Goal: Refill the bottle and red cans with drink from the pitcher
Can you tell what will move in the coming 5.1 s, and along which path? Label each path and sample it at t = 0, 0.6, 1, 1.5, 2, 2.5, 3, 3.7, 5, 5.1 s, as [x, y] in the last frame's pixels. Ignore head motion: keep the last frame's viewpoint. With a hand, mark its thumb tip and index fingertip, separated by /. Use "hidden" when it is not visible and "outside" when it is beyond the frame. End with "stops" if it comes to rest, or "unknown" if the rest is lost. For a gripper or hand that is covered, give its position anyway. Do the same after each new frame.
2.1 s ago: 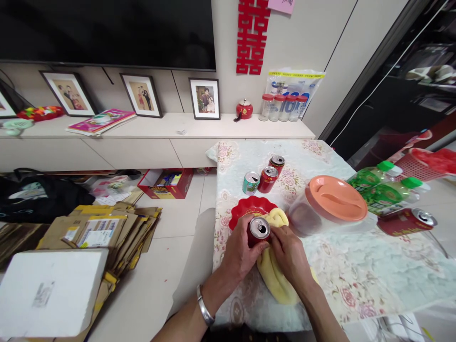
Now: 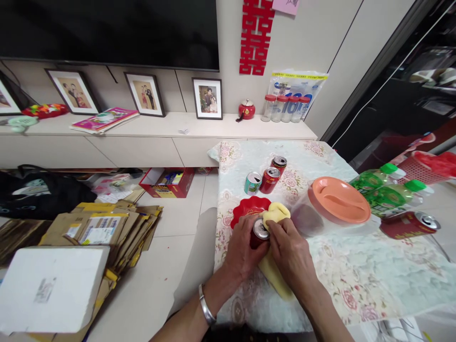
right hand: [273, 231]/[264, 226] [278, 234]/[274, 239] [282, 235]/[276, 235] [271, 229]/[264, 229] [281, 237]/[275, 231] [274, 226]/[266, 226] [278, 236]/[272, 226] [273, 235]/[267, 232] [286, 236]/[280, 234] [284, 237]/[278, 231]

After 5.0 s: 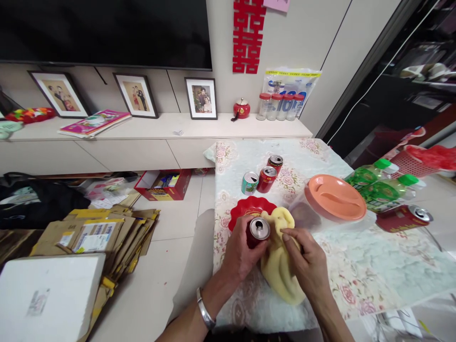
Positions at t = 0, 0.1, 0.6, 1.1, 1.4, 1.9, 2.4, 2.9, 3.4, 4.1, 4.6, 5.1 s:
yellow cloth: [279, 256] [278, 257] [275, 256] [275, 260] [274, 259] [271, 241] [271, 248] [272, 259] [276, 259] [276, 256] stops
left hand: [265, 241]/[258, 218] [266, 240]/[260, 216] [269, 240]/[261, 216] [260, 244]/[258, 216] [262, 244]/[260, 218] [260, 250]/[260, 219] [262, 250]/[259, 218] [263, 242]/[259, 213] [269, 242]/[263, 215] [270, 245]/[262, 217] [271, 241]/[262, 217] [262, 244]/[262, 216]
right hand: [284, 236]/[278, 234] [282, 236]/[276, 231] [272, 227]/[266, 222] [270, 230]/[263, 224] [271, 230]/[264, 224] [268, 235]/[266, 227] unknown

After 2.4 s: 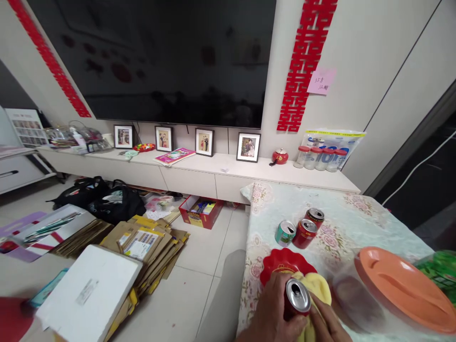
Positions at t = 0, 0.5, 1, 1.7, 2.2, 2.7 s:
yellow cloth: [310, 328] outside outside [318, 339] [319, 339] [316, 335]
left hand: [298, 324]/[296, 278] [300, 312]/[296, 272] [309, 316]/[301, 276] [309, 320]/[300, 279] [311, 315]/[300, 279] [299, 315]/[300, 277]

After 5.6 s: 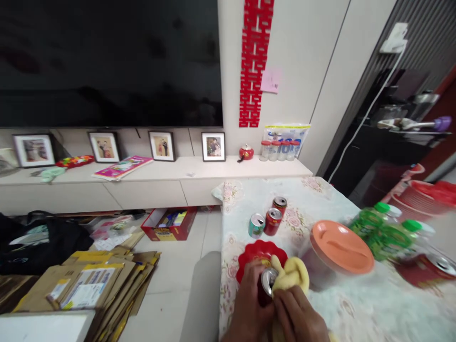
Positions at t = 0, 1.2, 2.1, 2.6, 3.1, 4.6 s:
yellow cloth: hidden [288, 312] [291, 322] [289, 325] [290, 321] [289, 325]
left hand: [276, 300]/[270, 271] [278, 300]/[270, 267] [278, 298]/[268, 264] [278, 298]/[267, 262] [271, 299]/[267, 263] [269, 300]/[262, 265]

